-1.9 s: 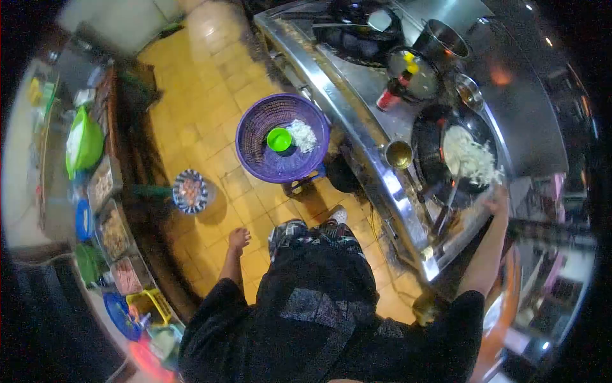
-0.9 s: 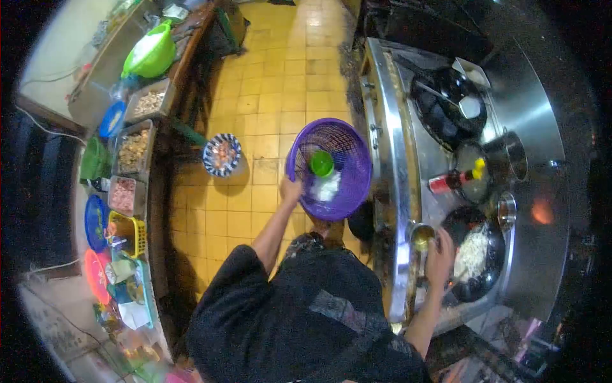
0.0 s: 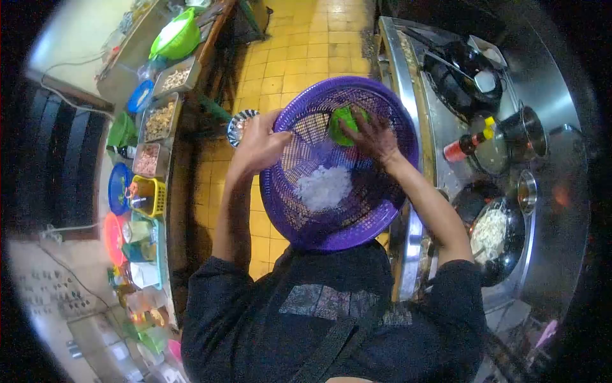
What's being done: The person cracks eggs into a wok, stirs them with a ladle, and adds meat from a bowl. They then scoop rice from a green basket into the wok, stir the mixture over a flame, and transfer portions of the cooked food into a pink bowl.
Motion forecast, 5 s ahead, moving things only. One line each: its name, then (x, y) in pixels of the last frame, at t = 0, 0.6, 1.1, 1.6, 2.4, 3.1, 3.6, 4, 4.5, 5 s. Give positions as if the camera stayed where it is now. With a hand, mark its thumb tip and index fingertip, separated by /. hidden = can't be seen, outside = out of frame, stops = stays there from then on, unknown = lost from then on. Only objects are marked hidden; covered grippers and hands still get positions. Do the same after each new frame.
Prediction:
purple plastic colander basket: (338, 163) (361, 179) (364, 170) (379, 173) (381, 181) (342, 155) (298, 105) (283, 55) (282, 7) outside
small green plastic scoop bowl: (348, 124) (315, 187) (358, 170) (502, 261) (338, 197) (478, 264) (349, 129) (325, 80) (304, 9) outside
left hand: (285, 137)/(291, 119) (337, 138)/(339, 128) (326, 128)/(324, 118) (336, 132)/(342, 119) (368, 146)/(372, 128) (289, 131)/(291, 118) (239, 95)/(243, 83) (235, 35)/(238, 32) (231, 9)/(236, 13) outside
right hand: (361, 136)/(345, 117) (310, 197)/(328, 173) (372, 185)/(371, 162) (498, 264)/(505, 260) (346, 205)/(348, 185) (476, 281)/(494, 278) (352, 126)/(368, 119) (317, 79)/(326, 71) (297, 6)/(303, 4) outside

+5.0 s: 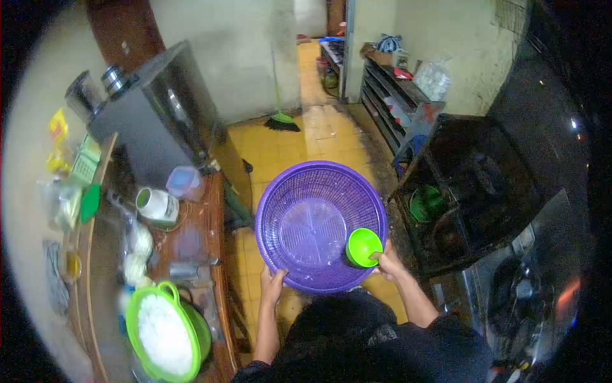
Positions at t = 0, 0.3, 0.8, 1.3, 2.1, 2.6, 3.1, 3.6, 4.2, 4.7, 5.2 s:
purple plastic colander basket: (321, 227) (334, 200) (357, 123) (400, 84) (406, 82) (368, 63) (296, 39) (179, 29) (146, 41) (130, 55) (130, 55)
small green plastic scoop bowl: (363, 248) (375, 224) (401, 177) (401, 242) (344, 201) (328, 166) (316, 140) (306, 120) (279, 136) (247, 158) (117, 297)
left hand: (286, 269)/(283, 260) (293, 225)/(293, 216) (331, 132)/(330, 128) (379, 90)/(378, 88) (388, 83)/(386, 83) unknown
right hand: (372, 258)/(378, 240) (382, 230)/(383, 219) (409, 179)/(408, 182) (410, 243)/(407, 249) (350, 201)/(347, 208) unknown

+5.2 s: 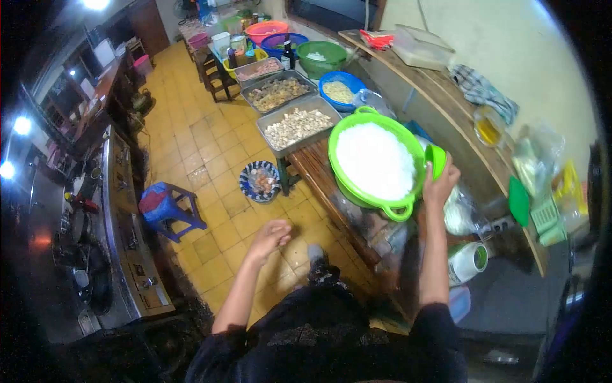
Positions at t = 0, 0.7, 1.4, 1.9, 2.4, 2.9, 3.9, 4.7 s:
small green plastic scoop bowl: (435, 161) (415, 167) (331, 125) (183, 134) (152, 179) (152, 184) (155, 186) (141, 185)
green basket of rice: (376, 163) (380, 166) (274, 135) (159, 159) (147, 191) (148, 197) (155, 204) (134, 188)
left hand: (287, 228)/(286, 223) (342, 163)/(332, 160) (228, 137)/(230, 136) (135, 183)/(136, 187) (126, 204)/(123, 209) (144, 207)/(138, 222) (159, 174)/(161, 175) (136, 178)/(140, 187)
right hand: (428, 170)/(444, 159) (414, 151)/(424, 152) (324, 99)/(333, 102) (174, 119)/(176, 118) (156, 163)/(158, 163) (154, 166)/(156, 167) (137, 139)/(139, 141) (122, 164)/(122, 174)

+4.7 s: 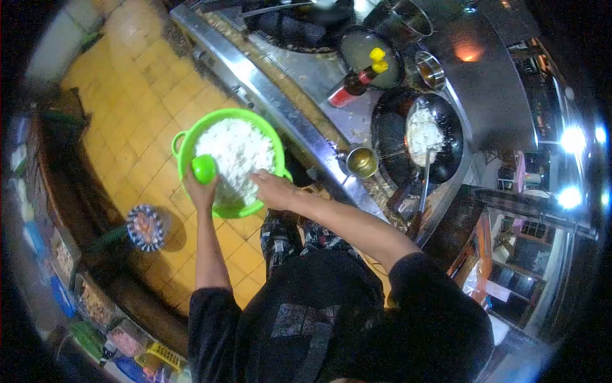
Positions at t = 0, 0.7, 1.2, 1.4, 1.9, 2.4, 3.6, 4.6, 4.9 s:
small green plastic scoop bowl: (204, 169) (224, 133) (231, 161) (241, 160) (261, 159) (259, 160) (274, 124) (236, 146) (243, 149)
left hand: (218, 176)/(191, 162) (224, 202)/(201, 217) (231, 196)/(211, 193) (235, 192)/(217, 183) (244, 173)/(240, 155) (211, 163)/(203, 163) (225, 216)/(214, 224) (228, 214)/(220, 212) (227, 218)/(220, 217)
right hand: (261, 194)/(252, 175) (239, 136)/(219, 120) (241, 169)/(226, 153) (246, 164)/(230, 149) (264, 165)/(257, 142) (272, 162)/(267, 148) (292, 129)/(279, 108) (253, 173)/(244, 157) (398, 181)/(412, 163)

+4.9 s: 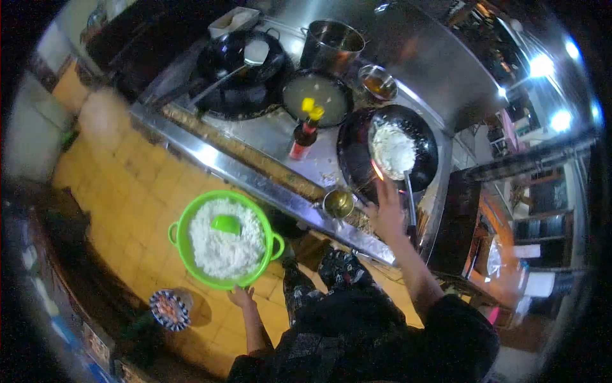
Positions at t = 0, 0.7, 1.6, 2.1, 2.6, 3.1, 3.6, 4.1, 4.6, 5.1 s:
long metal ladle: (410, 199) (425, 185) (454, 149) (453, 149) (456, 156) (456, 157) (451, 142) (449, 153) (452, 154) (461, 160)
left hand: (235, 285)/(229, 285) (260, 255)/(237, 258) (338, 240)/(334, 234) (350, 233)/(346, 226) (357, 228)/(352, 221) (354, 234)/(348, 227) (350, 236)/(346, 230) (370, 239)/(365, 235) (372, 236)/(368, 229) (384, 236)/(375, 229)
right hand: (369, 211)/(377, 189) (425, 234)/(431, 225) (495, 119)/(488, 123) (488, 122)/(480, 128) (493, 126)/(486, 134) (492, 139)/(485, 144) (493, 124)/(483, 128) (484, 133)/(474, 138) (483, 150)/(470, 149) (481, 151)/(475, 149)

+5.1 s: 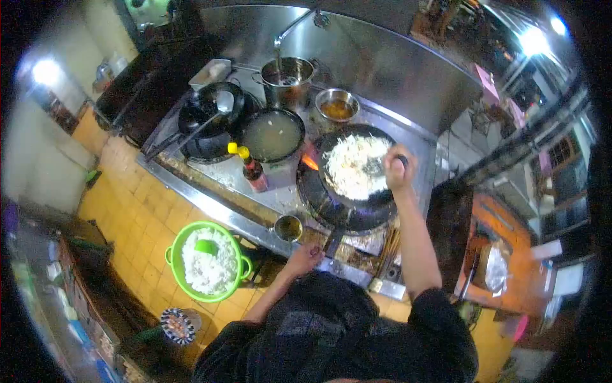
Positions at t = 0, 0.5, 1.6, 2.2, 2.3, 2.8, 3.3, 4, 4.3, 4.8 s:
long metal ladle: (384, 166) (387, 167) (372, 158) (383, 150) (383, 155) (386, 178) (375, 212) (380, 242) (405, 227) (364, 203)
black wok with food: (360, 166) (360, 166) (360, 166) (360, 166) (360, 166) (360, 166) (362, 173) (356, 193) (356, 189) (346, 170)
left hand: (324, 257)/(319, 250) (328, 262)/(320, 250) (324, 264)/(317, 254) (326, 261)/(318, 249) (330, 258)/(320, 246) (340, 251)/(334, 251) (357, 240)/(354, 245) (353, 255)/(349, 260) (351, 266)/(348, 270) (319, 266)/(316, 256)
right hand: (397, 150)/(392, 150) (414, 154)/(404, 158) (417, 134)/(405, 135) (406, 125)/(399, 130) (408, 122)/(401, 128) (429, 170)/(408, 164) (380, 246)/(379, 239) (402, 281)/(401, 260) (418, 283)/(423, 260) (373, 238)/(379, 230)

